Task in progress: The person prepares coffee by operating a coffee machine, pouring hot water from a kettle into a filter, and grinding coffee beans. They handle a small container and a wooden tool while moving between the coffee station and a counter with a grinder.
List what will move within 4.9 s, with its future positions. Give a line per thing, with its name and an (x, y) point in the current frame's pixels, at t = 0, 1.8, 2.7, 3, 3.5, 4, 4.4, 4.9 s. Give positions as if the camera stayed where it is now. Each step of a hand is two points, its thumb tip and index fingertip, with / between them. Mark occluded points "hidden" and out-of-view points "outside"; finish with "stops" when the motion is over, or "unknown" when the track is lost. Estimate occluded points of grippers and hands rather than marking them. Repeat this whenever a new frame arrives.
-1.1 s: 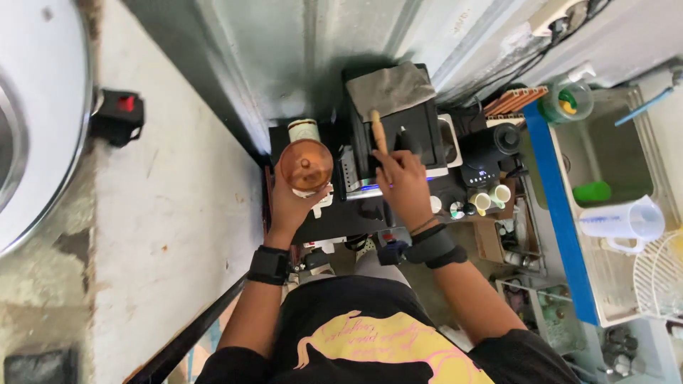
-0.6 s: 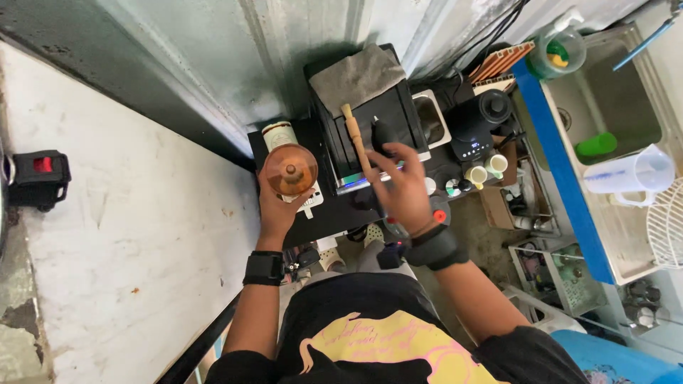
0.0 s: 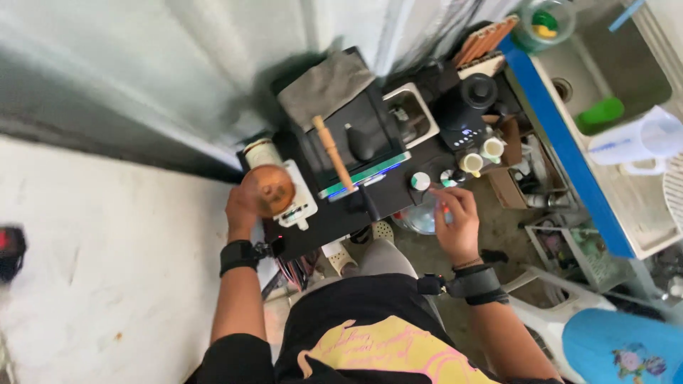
right hand: (443, 201)/(439, 190) (504, 320)/(499, 315) outside outside outside outside outside outside

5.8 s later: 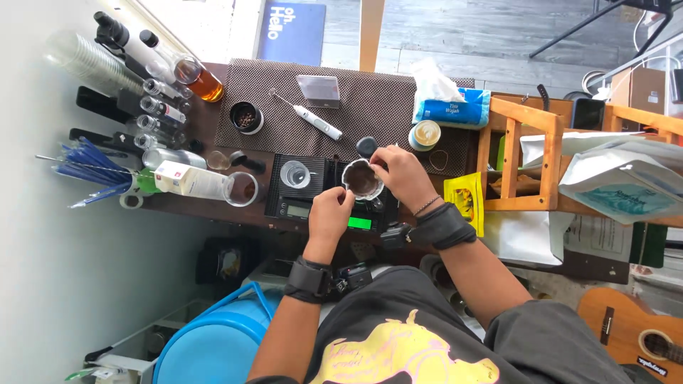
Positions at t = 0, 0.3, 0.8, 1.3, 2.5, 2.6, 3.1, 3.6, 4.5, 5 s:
paper coffee filter with grounds: (362, 179) (360, 179) (362, 177) (358, 172) (356, 170) (355, 168) (353, 180) (361, 181) (361, 186) (304, 362)
left hand: (351, 191)/(346, 199) (351, 192)/(346, 199) (353, 187)/(347, 195) (364, 178)/(359, 184) (356, 173)/(360, 178) (349, 176)/(354, 184) (273, 240)/(281, 242) (203, 376)/(216, 367) outside outside
right hand: (372, 167)/(375, 163) (370, 169)/(372, 166) (371, 168)/(373, 163) (368, 181)/(367, 176) (367, 182)/(365, 176) (368, 181)/(366, 175) (367, 193)/(364, 187) (370, 186)/(370, 181) (359, 191)/(361, 186) (160, 290)/(155, 289)

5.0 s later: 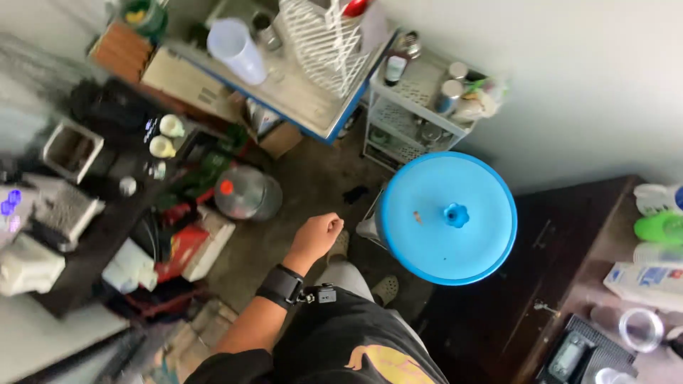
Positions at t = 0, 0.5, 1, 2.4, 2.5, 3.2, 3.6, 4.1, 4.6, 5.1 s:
paper coffee filter with grounds: (456, 340) (324, 211) (230, 119) hidden hidden hidden hidden hidden hidden hidden
black coffee dripper: outside outside outside outside outside outside outside outside (663, 331) (644, 322)
left hand: (343, 222)/(338, 224) (262, 223)/(263, 227) (176, 249)/(179, 250) (422, 219)/(424, 222) (448, 247)/(450, 249) (582, 333)/(579, 335) (595, 299)/(590, 301) (564, 273)/(559, 273) (561, 272)/(555, 273) (547, 271)/(540, 272)

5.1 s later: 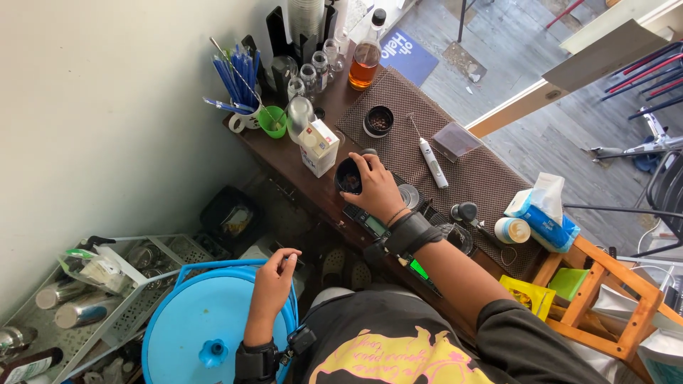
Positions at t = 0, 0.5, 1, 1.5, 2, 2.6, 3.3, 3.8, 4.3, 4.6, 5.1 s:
glass coffee server: (457, 238) (457, 238) (457, 238) (457, 238) (449, 242) (447, 244) (468, 249) (500, 248) (512, 245) stops
small clear cup: (408, 196) (408, 196) (408, 196) (408, 196) (408, 196) (408, 196) (402, 199) (441, 219) (458, 234) (462, 239) (463, 244)
left hand: (295, 256)/(298, 255) (298, 257)/(302, 256) (308, 252)/(311, 251) (383, 240)/(383, 221) (392, 232)/(385, 202) (391, 235)/(377, 204) (406, 218)/(389, 185) (441, 234)/(440, 201) (454, 251)/(464, 216) (461, 257)/(470, 222) (463, 261)/(472, 225)
right hand: (344, 195)/(352, 153) (342, 198)/(352, 152) (379, 202)/(402, 151) (470, 265)/(476, 257) (457, 261)/(455, 270) (459, 262)/(459, 266) (481, 269)/(482, 273) (517, 265)/(520, 269) (526, 261)/(535, 262) stops

